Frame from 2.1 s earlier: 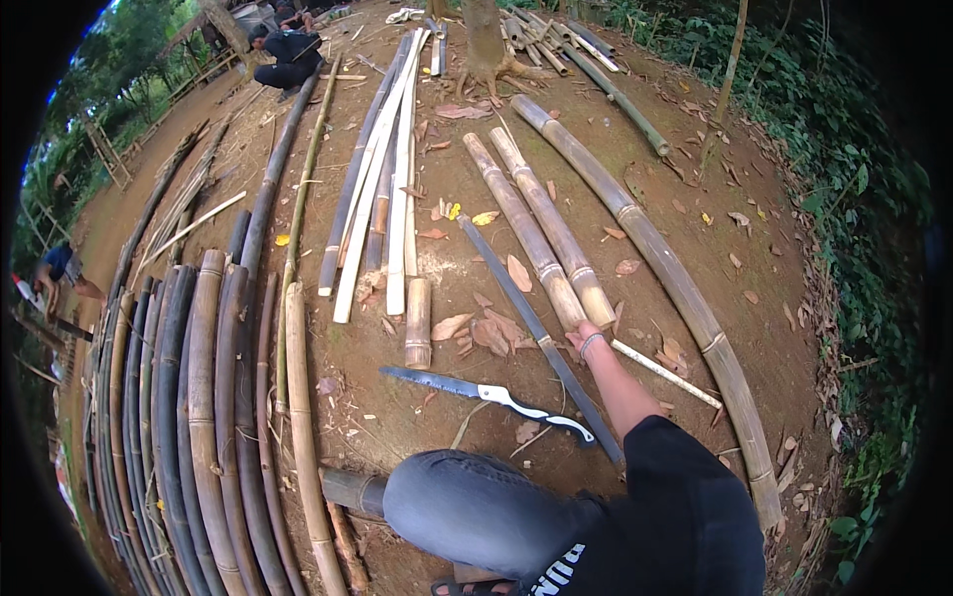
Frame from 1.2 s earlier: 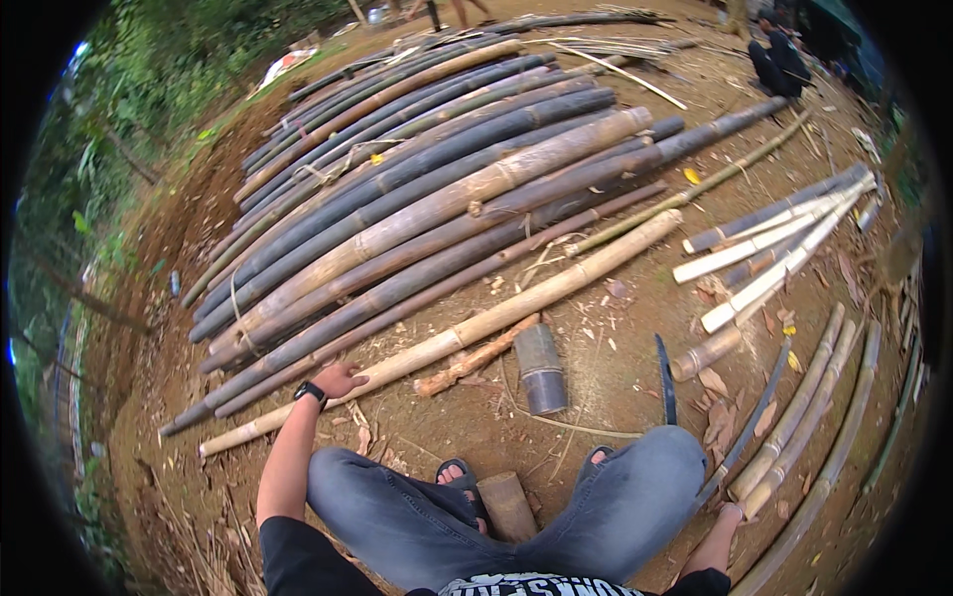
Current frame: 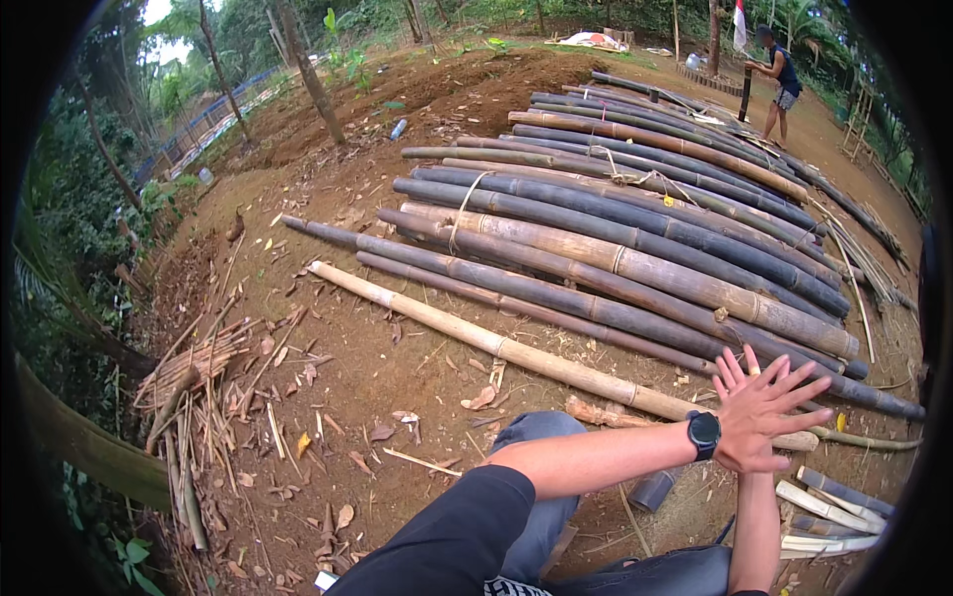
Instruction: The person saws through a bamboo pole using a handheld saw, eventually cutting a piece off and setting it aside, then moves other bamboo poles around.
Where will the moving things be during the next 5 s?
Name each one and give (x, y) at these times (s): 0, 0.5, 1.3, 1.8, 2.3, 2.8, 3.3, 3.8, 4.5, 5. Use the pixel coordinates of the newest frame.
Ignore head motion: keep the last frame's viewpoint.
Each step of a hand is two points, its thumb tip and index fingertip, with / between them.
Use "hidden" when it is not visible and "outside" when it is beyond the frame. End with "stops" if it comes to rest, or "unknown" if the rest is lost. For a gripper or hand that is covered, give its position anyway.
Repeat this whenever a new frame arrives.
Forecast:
long pale yellow bamboo pole: (536, 361) (536, 361) (590, 397) (613, 413) (626, 393) (595, 390) (571, 386) (578, 382) (572, 377) (707, 429)
left hand: (790, 444)/(818, 373) (768, 437)/(787, 371) (533, 384)/(540, 357) (548, 395)/(560, 368) (555, 384)/(565, 360) (563, 389)/(587, 346) (552, 397)/(562, 373) (571, 394)/(585, 381) (584, 391)/(597, 378) (584, 381)/(603, 343)
right hand: (795, 359)/(764, 338) (782, 369)/(749, 343) (765, 505)/(783, 487) (704, 540)/(724, 516) (714, 546)/(737, 519) (719, 553)/(743, 525) (715, 556)/(738, 523) (724, 557)/(744, 528) (733, 556)/(750, 529) (720, 570)/(745, 537)

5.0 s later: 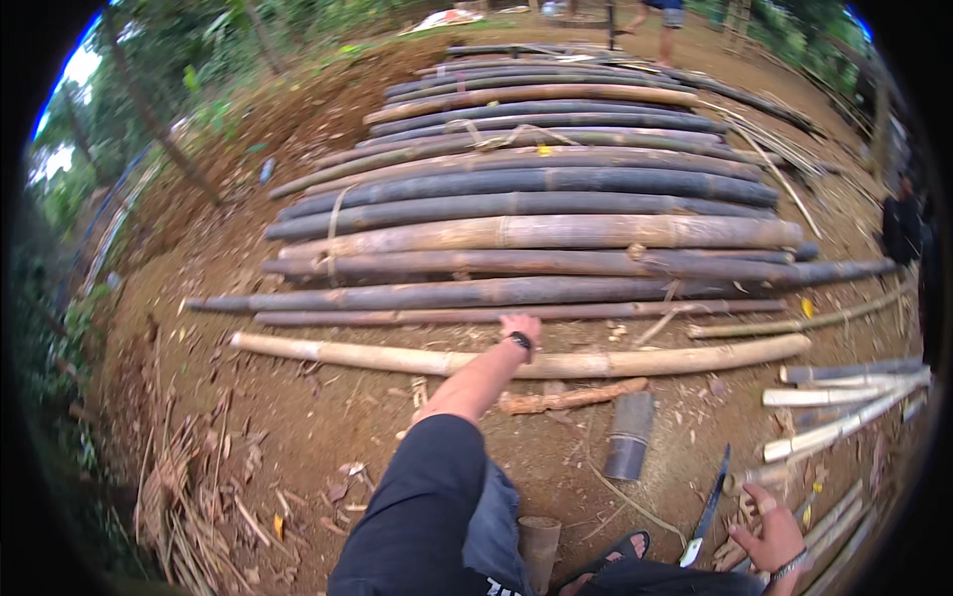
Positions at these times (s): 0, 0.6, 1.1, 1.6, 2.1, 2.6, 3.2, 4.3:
left hand: (523, 363)/(530, 317) (477, 345)/(478, 325) (484, 313)/(487, 290) (616, 471)/(631, 437) (500, 320)/(495, 299) (545, 282)/(526, 249) (543, 278)/(529, 254) (528, 285)/(520, 261)
right hand: (732, 534)/(751, 490) (691, 565)/(728, 505) (578, 514)/(599, 461) (662, 384)/(678, 366) (664, 458)/(671, 419) (696, 481)/(703, 454) (701, 487)/(704, 461) (686, 494)/(698, 467)

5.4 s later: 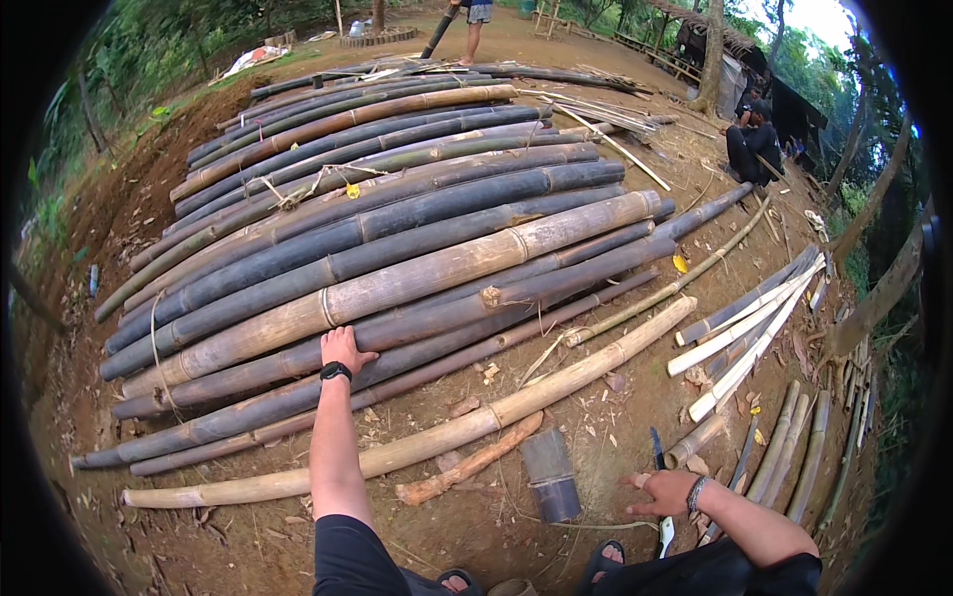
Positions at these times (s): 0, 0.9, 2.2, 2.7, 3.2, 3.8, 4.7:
dark brown bamboo pole with a knot stub: (390, 331) (357, 344) (374, 345) (382, 342) (353, 357) (407, 333) (434, 299)
left hand: (378, 355)/(353, 332) (390, 355)/(366, 329) (385, 354)/(376, 337) (381, 353)/(359, 325) (349, 370)/(337, 375) (387, 358)/(364, 325) (425, 324)/(412, 298)
right hand: (630, 512)/(627, 481) (652, 496)/(655, 472) (658, 499)/(660, 467) (651, 503)/(646, 470) (666, 512)/(660, 477) (644, 572)/(638, 533) (671, 568)/(665, 525)

